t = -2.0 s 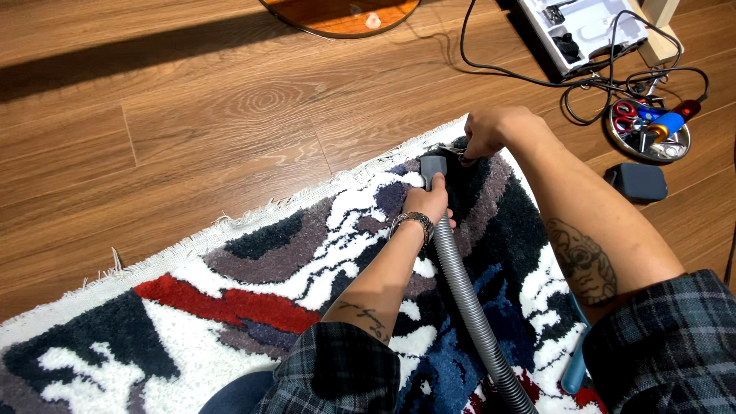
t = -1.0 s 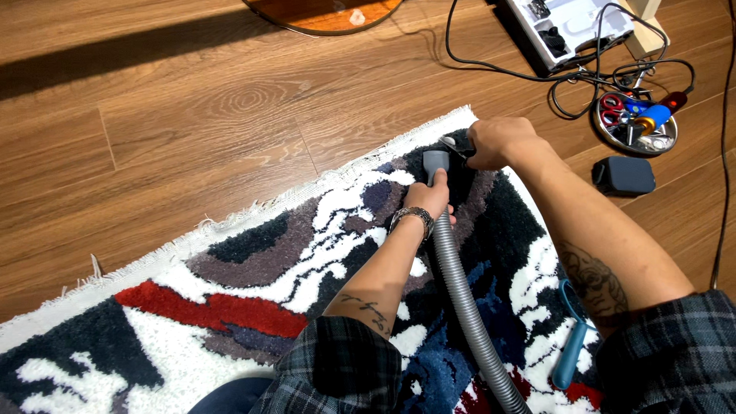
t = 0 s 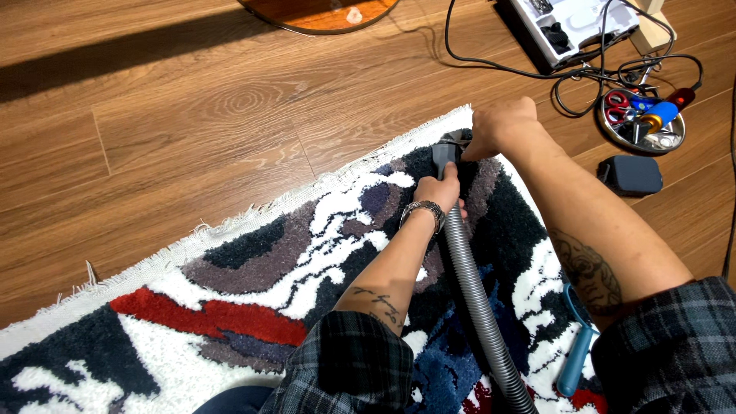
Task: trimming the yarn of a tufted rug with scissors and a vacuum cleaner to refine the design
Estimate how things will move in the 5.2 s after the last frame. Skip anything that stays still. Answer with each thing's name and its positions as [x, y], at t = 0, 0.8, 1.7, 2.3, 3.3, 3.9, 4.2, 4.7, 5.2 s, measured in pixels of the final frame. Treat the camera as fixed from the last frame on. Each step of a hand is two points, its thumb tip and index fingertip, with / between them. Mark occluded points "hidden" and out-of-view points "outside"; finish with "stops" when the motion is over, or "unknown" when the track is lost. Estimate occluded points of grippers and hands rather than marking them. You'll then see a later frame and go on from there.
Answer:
gray ribbed vacuum hose with nozzle: [467, 274] [472, 273] [456, 277] [454, 280] [454, 280] [452, 280] [437, 284] stops
black-handled duckbill scissors: [461, 141] [471, 137] [497, 172] [495, 174] [491, 170] [502, 164] [507, 190] stops
left hand: [464, 164]/[465, 203] [470, 162]/[469, 200] [472, 169]/[466, 206] [475, 173]/[469, 207] [477, 171]/[469, 206] [478, 172]/[470, 207] [473, 179]/[462, 209] stops
right hand: [467, 151]/[484, 133] [475, 142]/[490, 129] [492, 187]/[514, 182] [496, 191]/[511, 188] [501, 185]/[503, 188] [502, 180]/[505, 184] [515, 209]/[520, 212] [514, 201]/[514, 201] [510, 201]/[512, 202]

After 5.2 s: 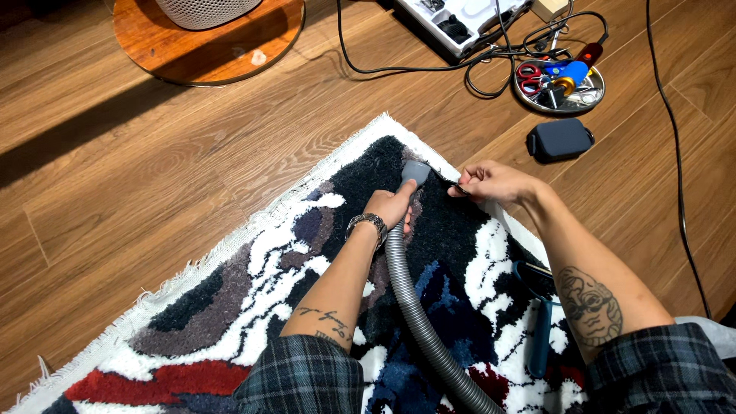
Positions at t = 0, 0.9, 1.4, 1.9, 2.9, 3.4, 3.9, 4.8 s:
gray ribbed vacuum hose with nozzle: [404, 291] [405, 290] [406, 288] [405, 287] [395, 303] [397, 301] stops
black-handled duckbill scissors: [447, 182] [446, 176] [444, 172] [440, 169] [468, 195] [470, 196] [469, 197] [459, 191]
left hand: [418, 185]/[414, 215] [421, 184]/[415, 216] [419, 183]/[416, 213] [419, 184]/[414, 214] [431, 203]/[419, 230] stops
right hand: [458, 193]/[461, 193] [445, 185]/[459, 190] [439, 180]/[449, 191] [433, 177]/[445, 187] [472, 209]/[486, 213] [472, 204]/[480, 215] [467, 207]/[481, 214] [460, 206]/[471, 208]

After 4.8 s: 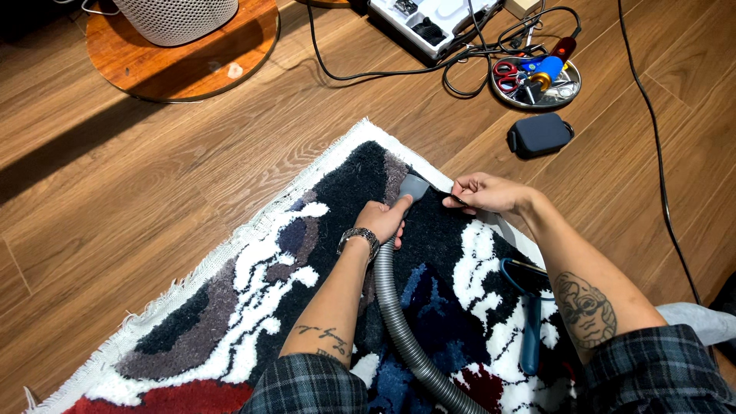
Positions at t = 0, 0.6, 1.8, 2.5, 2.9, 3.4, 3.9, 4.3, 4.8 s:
black-handled duckbill scissors: [443, 192] [440, 184] [433, 177] [449, 199] [442, 196] [438, 196] [422, 191] [425, 191] [416, 183]
left hand: [413, 202]/[405, 229] [412, 202]/[403, 229] [408, 197]/[404, 225] [412, 204]/[406, 233] [412, 204]/[405, 231] [404, 204]/[400, 233] [399, 200]/[397, 231] stops
right hand: [444, 207]/[456, 208] [441, 201]/[455, 200] [433, 188]/[447, 190] [460, 219]/[468, 215] [450, 213]/[458, 208] [445, 218]/[458, 205] [428, 212]/[437, 197] [428, 212]/[439, 197] [425, 208]/[439, 188]

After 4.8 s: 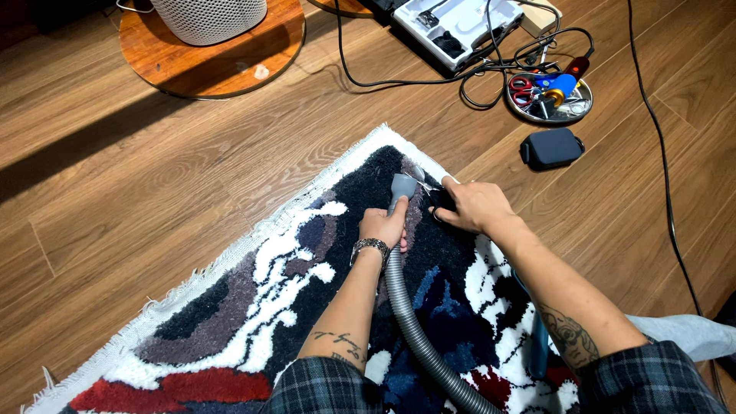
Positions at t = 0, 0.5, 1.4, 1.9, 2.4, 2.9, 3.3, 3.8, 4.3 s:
right hand: [438, 213]/[452, 194] [437, 209]/[446, 191] [428, 206]/[438, 189] [423, 201]/[438, 184] [424, 202]/[440, 185] [426, 204]/[443, 187] [432, 201]/[441, 186] [428, 200]/[443, 182] [438, 210]/[450, 193]

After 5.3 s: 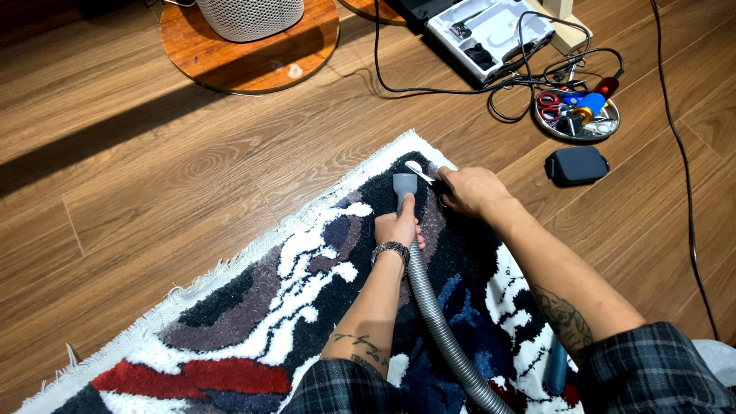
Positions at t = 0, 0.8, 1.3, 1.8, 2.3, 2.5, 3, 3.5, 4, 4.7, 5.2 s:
gray ribbed vacuum hose with nozzle: [424, 297] [410, 307] [412, 304] [413, 305] [409, 303] [408, 302] [404, 303] [398, 308] stops
black-handled duckbill scissors: [432, 181] [436, 189] [425, 186] [422, 185] [415, 178] [409, 179] [417, 168] [424, 192] stops
left hand: [414, 198]/[420, 226] [409, 210]/[413, 238] [409, 206]/[414, 235] [409, 210]/[414, 238] [396, 207]/[403, 237] [392, 205]/[399, 236] [393, 209]/[399, 237] [399, 215]/[400, 243] stops
right hand: [444, 198]/[446, 179] [446, 207]/[458, 181] [439, 204]/[439, 183] [436, 202]/[434, 179] [425, 192]/[427, 175] [421, 192]/[427, 175] [425, 182]/[436, 166] [443, 214]/[444, 186] [445, 217]/[452, 192] [438, 216]/[448, 192] [441, 215]/[446, 191]

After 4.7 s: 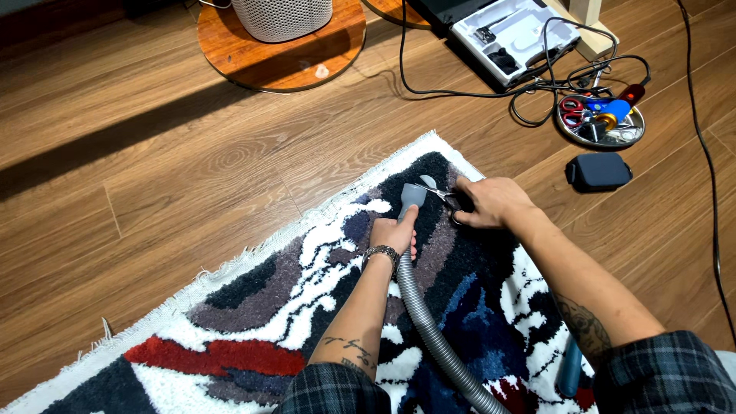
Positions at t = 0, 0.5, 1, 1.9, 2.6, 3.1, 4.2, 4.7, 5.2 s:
gray ribbed vacuum hose with nozzle: [414, 305] [415, 305] [411, 305] [415, 308] [419, 304] [421, 303] [422, 302] [422, 305] [409, 321]
black-handled duckbill scissors: [443, 194] [443, 194] [473, 190] [464, 197] [466, 192] [461, 189] [451, 185] [481, 191] [490, 250]
left hand: [418, 211]/[417, 238] [418, 211]/[418, 238] [421, 214]/[418, 240] [432, 214]/[423, 240] [436, 211]/[426, 239] [435, 209]/[427, 238] [435, 208]/[428, 237] [433, 209]/[426, 237] [440, 226]/[426, 250]
right hand: [454, 216]/[465, 193] [457, 215]/[463, 192] [484, 215]/[495, 195] [480, 218]/[486, 195] [481, 213]/[484, 193] [477, 208]/[477, 186] [468, 202]/[467, 180] [487, 213]/[495, 194] [507, 281]/[516, 262]

